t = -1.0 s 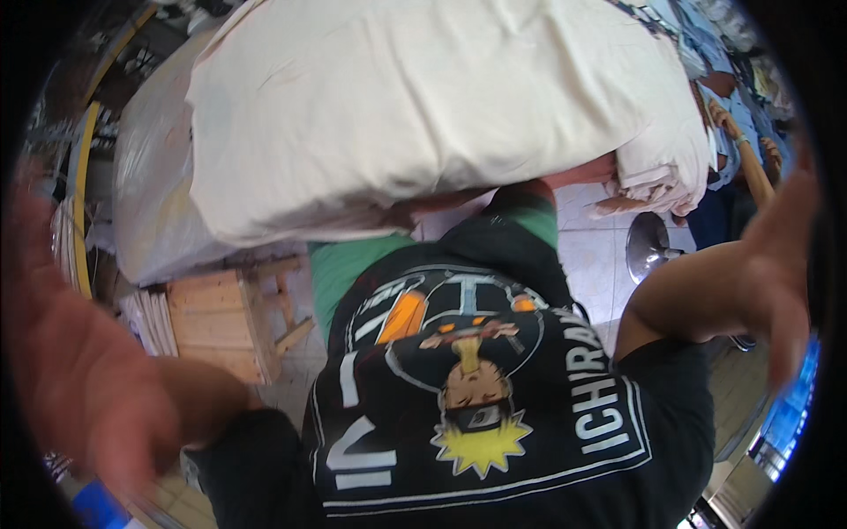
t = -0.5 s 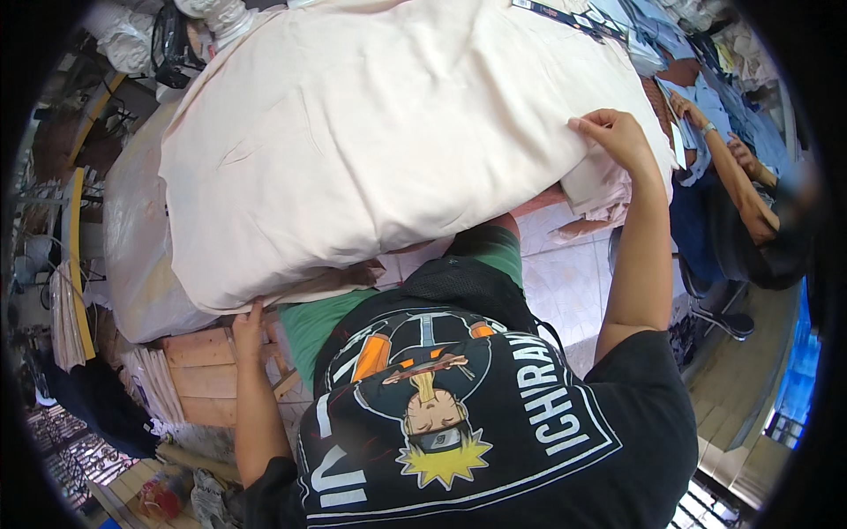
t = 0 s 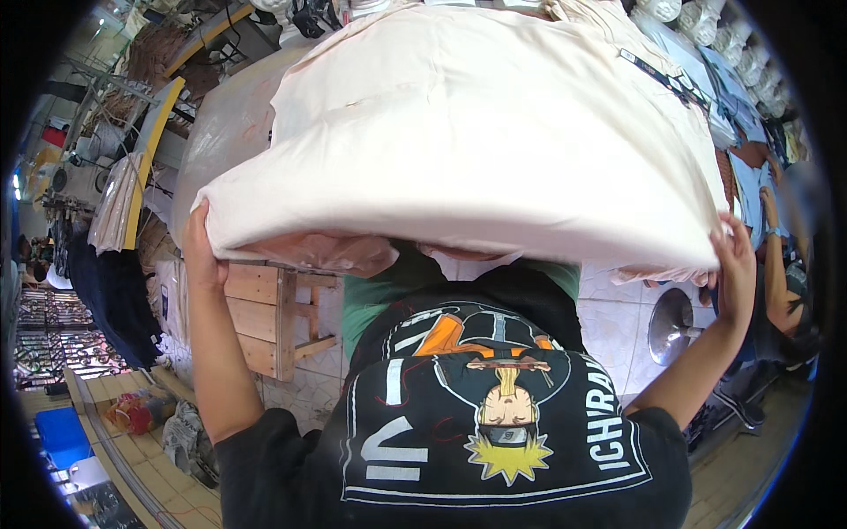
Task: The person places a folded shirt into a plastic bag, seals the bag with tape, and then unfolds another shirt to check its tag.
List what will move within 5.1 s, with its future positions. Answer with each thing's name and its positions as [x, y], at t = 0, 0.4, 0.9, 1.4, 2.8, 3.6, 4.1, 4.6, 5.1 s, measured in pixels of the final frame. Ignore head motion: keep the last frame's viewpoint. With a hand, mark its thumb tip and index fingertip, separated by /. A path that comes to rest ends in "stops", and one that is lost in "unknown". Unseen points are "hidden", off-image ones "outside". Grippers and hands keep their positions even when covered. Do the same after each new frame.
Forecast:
pale pink shirt: [450, 139] [447, 164] [454, 144] [479, 136] [470, 166] [439, 155] [447, 155] [457, 119] [453, 114]
left hand: [201, 201]/[219, 192] [260, 257]/[258, 261] [410, 46]/[413, 41] [434, 34]/[433, 29] [270, 121]/[265, 121] [241, 219]/[239, 220] [263, 244]/[263, 246] [315, 109]/[306, 97] [325, 105]/[298, 92]
right hand: [714, 231]/[715, 216] [657, 265]/[660, 253] [549, 63]/[547, 51] [608, 36]/[612, 43] [659, 255]/[659, 262] [673, 236]/[670, 227] [652, 284]/[653, 285] [592, 58]/[600, 61] [587, 38]/[595, 45]

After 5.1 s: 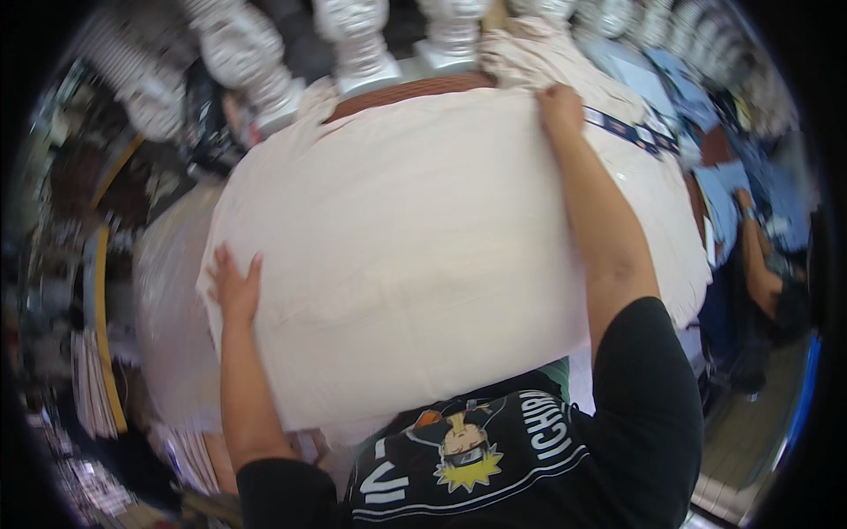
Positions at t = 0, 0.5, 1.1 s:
pale pink shirt: [404, 251] [438, 246] [377, 292]
left hand: [258, 257]/[224, 245] [226, 260]/[197, 258] [303, 304]/[267, 287]
right hand: [535, 94]/[544, 98] [512, 134]/[525, 89] [539, 196]/[544, 151]

